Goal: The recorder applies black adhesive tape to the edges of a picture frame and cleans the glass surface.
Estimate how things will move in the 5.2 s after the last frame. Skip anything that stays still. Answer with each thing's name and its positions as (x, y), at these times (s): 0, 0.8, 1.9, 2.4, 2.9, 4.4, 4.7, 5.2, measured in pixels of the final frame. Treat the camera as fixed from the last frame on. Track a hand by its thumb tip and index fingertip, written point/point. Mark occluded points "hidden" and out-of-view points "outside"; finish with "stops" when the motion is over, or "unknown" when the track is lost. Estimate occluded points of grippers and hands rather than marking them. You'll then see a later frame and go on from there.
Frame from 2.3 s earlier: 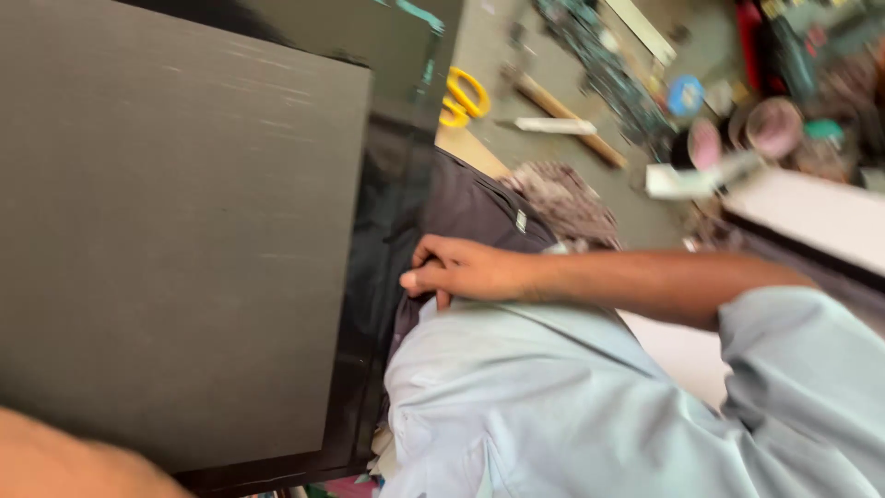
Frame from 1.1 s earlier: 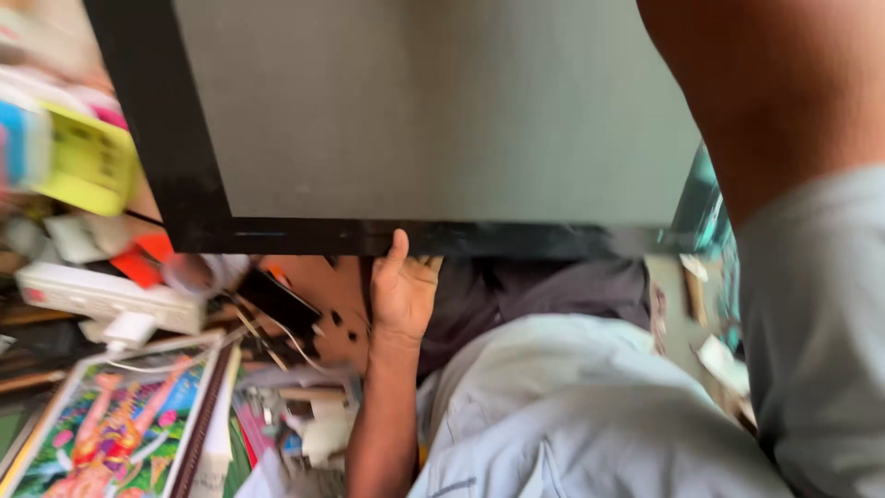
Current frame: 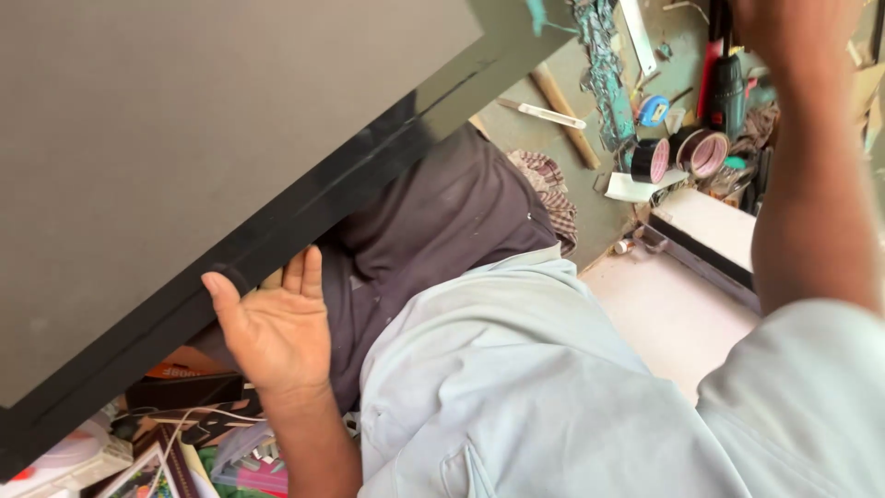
large black-edged picture frame with grey backing: (194, 125) (205, 163) stops
black tape roll with pink core: (650, 159) (639, 82) (235, 324) (244, 332) (270, 321) (255, 326) (259, 319) (250, 330)
left hand: (196, 283)/(243, 227) (344, 246)/(377, 228) (273, 344)/(255, 301) (247, 343)/(259, 299) (253, 326)/(278, 288) (310, 354)/(248, 310) (315, 344)/(228, 323) (306, 356)/(235, 318)

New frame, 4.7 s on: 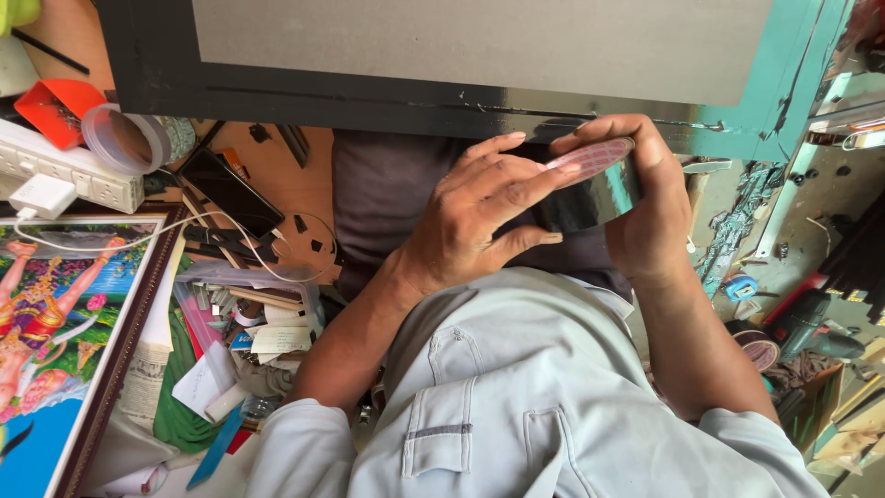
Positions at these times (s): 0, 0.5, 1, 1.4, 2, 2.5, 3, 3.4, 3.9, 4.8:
black tape roll with pink core: (586, 185) (579, 187) (577, 180) (594, 184) (575, 181) (574, 199) (559, 209) (555, 208) (565, 205) (448, 142)
left hand: (559, 242)/(570, 168) (574, 244)/(570, 169) (568, 239)/(567, 170) (559, 238)/(553, 167) (561, 243)/(565, 175) (541, 240)/(553, 184) (549, 234)/(555, 205) (539, 231)/(550, 213) (521, 239)/(546, 206) (484, 191)/(468, 159)
right hand: (655, 140)/(589, 141) (628, 162)/(582, 147) (580, 187)/(585, 136) (668, 157)/(592, 142) (580, 196)/(588, 141) (635, 131)/(601, 162) (623, 148)/(597, 168) (606, 144)/(586, 166) (613, 143)/(591, 152) (504, 174)/(504, 155)

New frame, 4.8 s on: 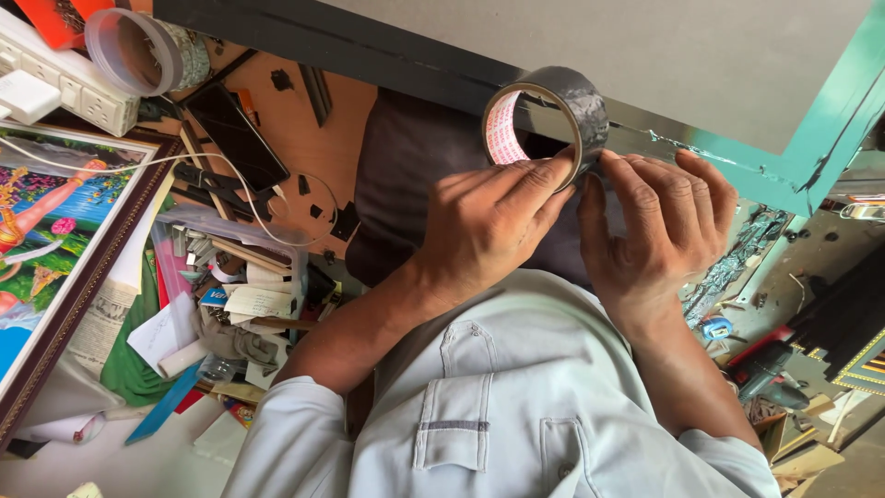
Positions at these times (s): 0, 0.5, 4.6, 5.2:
large black-edged picture frame with grey backing: (567, 41) (567, 41) (507, 2) (518, 5)
right hand: (593, 174)/(606, 154) (598, 165)/(609, 170) (820, 186)/outside (780, 177)/outside

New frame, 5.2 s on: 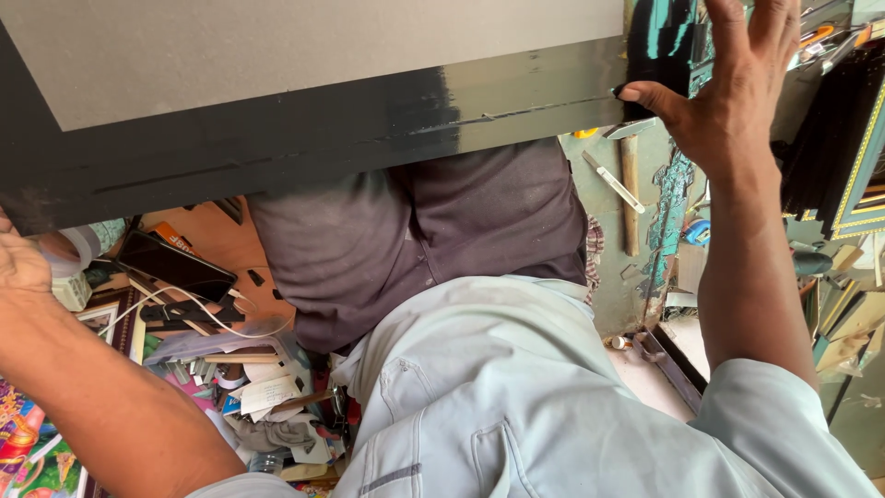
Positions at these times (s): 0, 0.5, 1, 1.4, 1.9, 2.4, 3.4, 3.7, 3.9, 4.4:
large black-edged picture frame with grey backing: (339, 55) (351, 52) (335, 65) (359, 66) (316, 90) (252, 128) (283, 111) (335, 90) (334, 81) (307, 50)
right hand: (619, 100)/outside (724, 49)/outside (577, 91)/outside (388, 189)/(437, 60) (205, 299)/(193, 171) (174, 311)/(97, 243) (195, 327)/(126, 284) (183, 321)/(151, 215) (317, 244)/(326, 120) (657, 25)/outside

